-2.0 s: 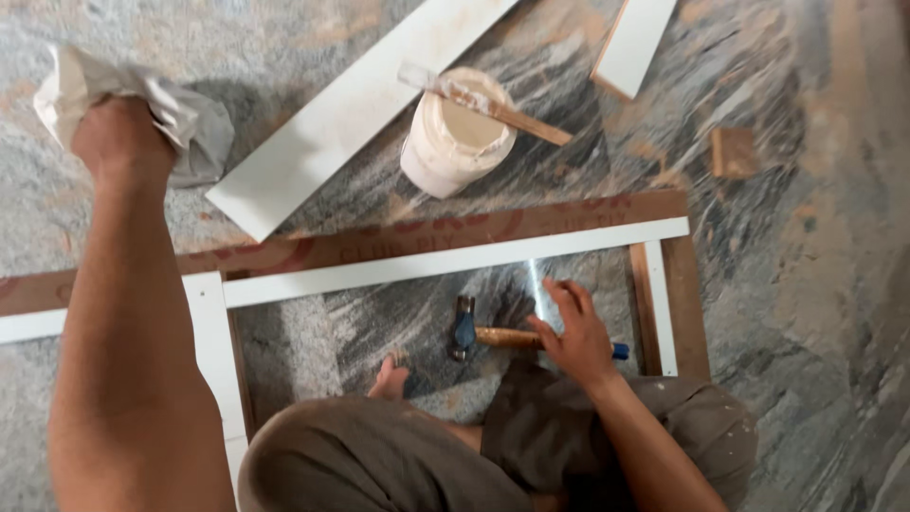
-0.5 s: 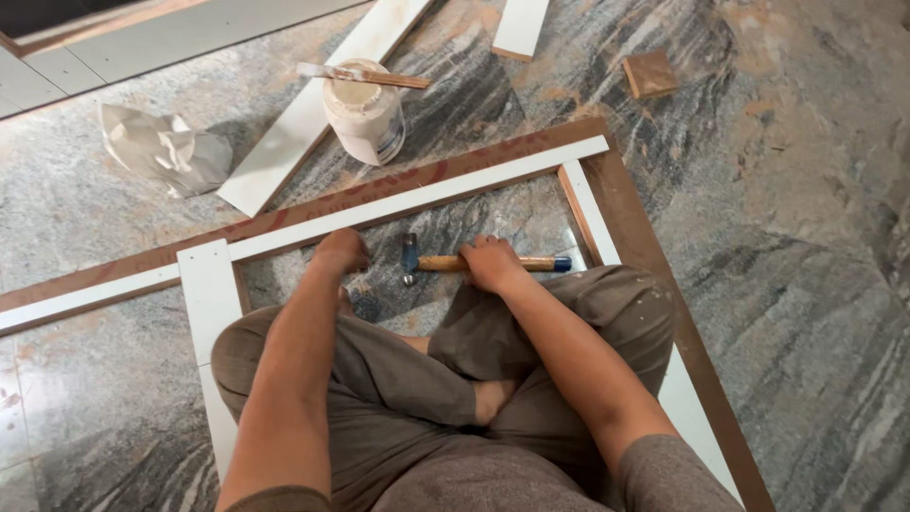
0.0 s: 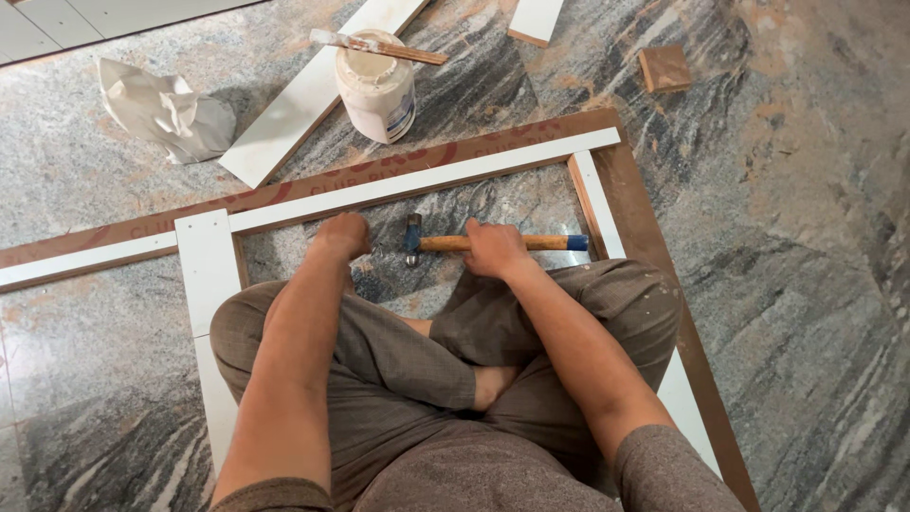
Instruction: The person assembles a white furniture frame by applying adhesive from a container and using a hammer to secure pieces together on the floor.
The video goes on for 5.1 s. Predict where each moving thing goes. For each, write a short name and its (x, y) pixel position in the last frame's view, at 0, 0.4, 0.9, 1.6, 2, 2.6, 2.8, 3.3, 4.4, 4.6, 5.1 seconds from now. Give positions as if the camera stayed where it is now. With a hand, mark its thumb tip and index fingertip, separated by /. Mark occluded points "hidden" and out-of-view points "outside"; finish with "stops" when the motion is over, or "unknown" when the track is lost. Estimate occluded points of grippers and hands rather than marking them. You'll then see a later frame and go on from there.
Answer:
ball-peen hammer with wooden handle: (469, 243) (471, 241) (538, 233) (646, 287) (630, 272) (638, 273) (675, 216) (649, 156) (620, 126) (608, 135) (618, 144)
single small nail: hidden hidden hidden (569, 147) (578, 129) (576, 131) stops
left hand: (368, 251)/(363, 240) (371, 247)/(366, 238) (353, 226)/(360, 219) (564, 147)/(557, 143) (573, 133)/(573, 125) (573, 138)/(578, 119) (573, 139)/(575, 130) (569, 140)/(575, 111) stops
right hand: (470, 258)/(479, 235) (474, 248)/(477, 233) (536, 243)/(538, 223) (626, 311)/(639, 290) (621, 293)/(625, 280) (627, 294)/(635, 283) (662, 248)/(665, 231) (641, 196)/(655, 169) (624, 175)/(634, 143) (616, 178)/(625, 146) (621, 185)/(632, 157)

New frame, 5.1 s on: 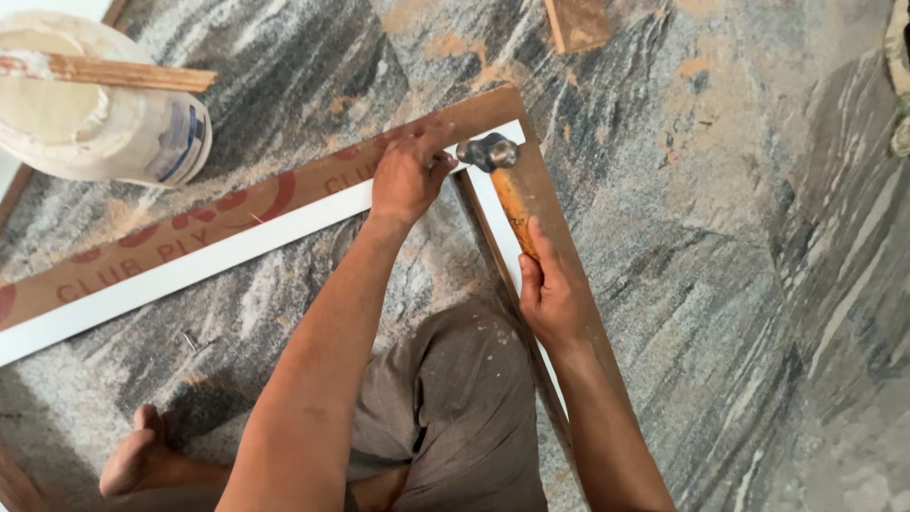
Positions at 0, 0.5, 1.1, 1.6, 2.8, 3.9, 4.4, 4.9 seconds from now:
ball-peen hammer with wooden handle: (513, 208) (502, 187) (513, 206) (541, 290) (551, 281) (532, 252) (521, 227) (509, 189)
left hand: (449, 163)/(449, 127) (449, 161)/(437, 121) (449, 170)/(441, 122) (440, 185)/(426, 154) (441, 183)/(422, 157) (439, 185)/(422, 162) (442, 186)/(422, 168) (440, 186)/(423, 170)
right hand: (522, 256)/(534, 219) (518, 242)/(524, 201) (531, 263)/(540, 221) (531, 340)/(556, 308) (540, 332)/(565, 297) (530, 303)/(551, 267) (531, 277)/(546, 238) (522, 250)/(527, 206)

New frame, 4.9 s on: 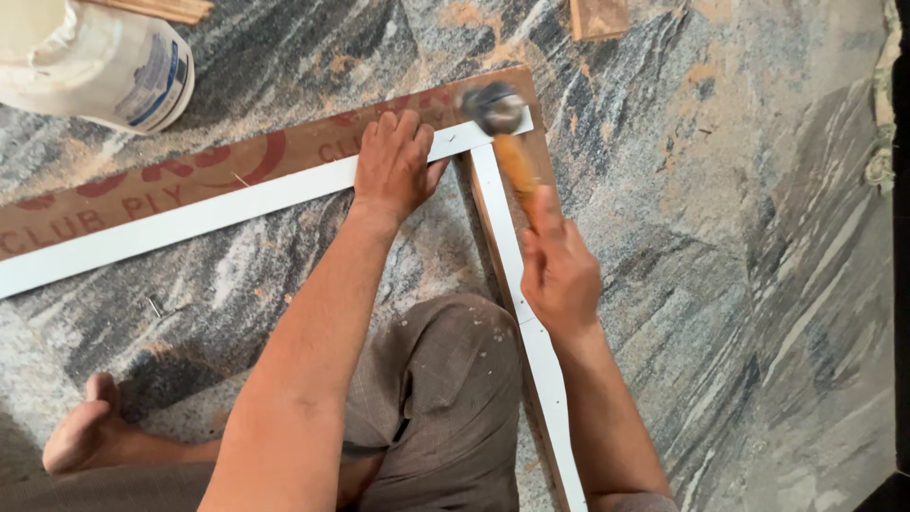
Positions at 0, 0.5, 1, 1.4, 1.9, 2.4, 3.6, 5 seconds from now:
ball-peen hammer with wooden handle: (520, 174) (523, 162) (525, 166) (590, 191) (586, 197) (550, 253) (575, 186) (537, 169)
left hand: (443, 162)/(426, 142) (440, 153)/(426, 131) (441, 157)/(426, 138) (440, 155)/(424, 136) (445, 160)/(424, 116) (424, 168)/(409, 116) (423, 167)/(407, 140) (424, 175)/(410, 147)
right hand: (526, 238)/(539, 193) (529, 226)/(540, 180) (532, 229)/(543, 185) (564, 222)/(583, 186) (571, 239)/(608, 199) (568, 269)/(547, 246) (560, 240)/(595, 200) (546, 232)/(566, 188)

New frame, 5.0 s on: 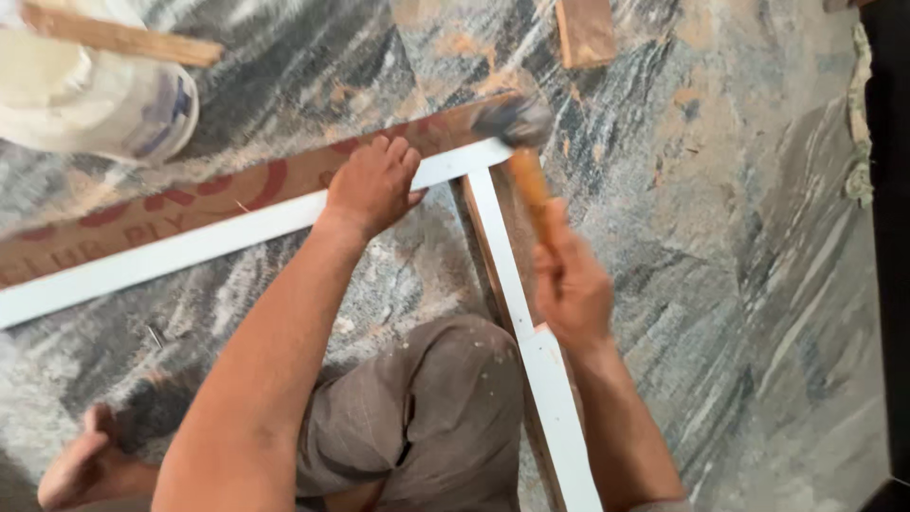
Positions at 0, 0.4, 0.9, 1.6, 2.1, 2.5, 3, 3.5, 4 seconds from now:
ball-peen hammer with wooden handle: (533, 191) (527, 185) (554, 258) (536, 317) (527, 312) (520, 339) (508, 321) (523, 310) (586, 273)
left hand: (421, 195)/(407, 168) (419, 186)/(406, 158) (434, 202)/(419, 164) (455, 181)/(448, 152) (256, 251)/(234, 205) (195, 238)/(190, 209) (201, 230)/(200, 218) (199, 217)/(191, 195) (212, 263)/(177, 229)
right hand: (543, 252)/(562, 210) (531, 249)/(549, 205) (542, 305)/(568, 264) (520, 363)/(552, 329) (509, 353)/(542, 320) (509, 381)/(536, 350) (507, 360)/(529, 330) (516, 355)/(536, 328) (584, 287)/(591, 257)

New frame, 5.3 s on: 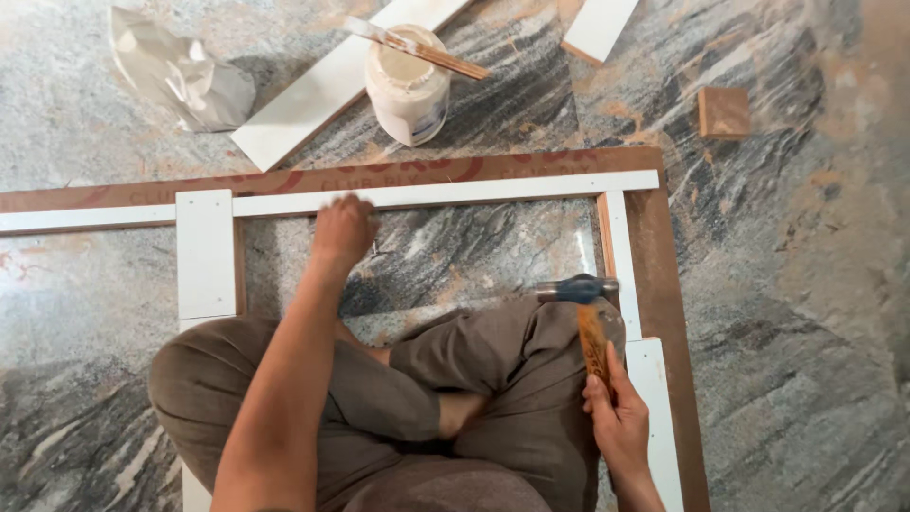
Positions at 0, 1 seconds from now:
left hand: (379, 223)/(372, 215) (257, 172)/(259, 150)

